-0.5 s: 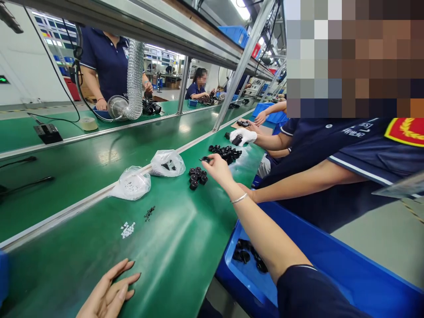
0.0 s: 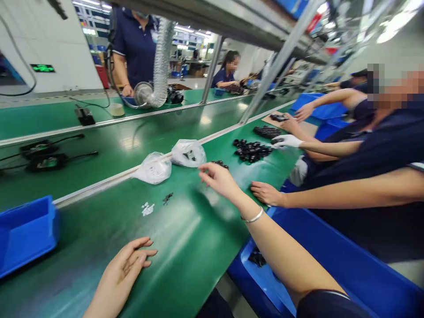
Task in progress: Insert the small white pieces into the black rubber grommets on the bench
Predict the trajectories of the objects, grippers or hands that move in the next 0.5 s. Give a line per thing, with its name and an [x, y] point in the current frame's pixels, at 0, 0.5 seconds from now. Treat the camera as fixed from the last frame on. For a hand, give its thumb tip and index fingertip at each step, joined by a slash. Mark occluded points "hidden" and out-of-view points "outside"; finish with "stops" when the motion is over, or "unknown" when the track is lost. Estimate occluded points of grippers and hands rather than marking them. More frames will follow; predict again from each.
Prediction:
right hand: [200, 174]/[199, 169] [158, 206]/[156, 203]

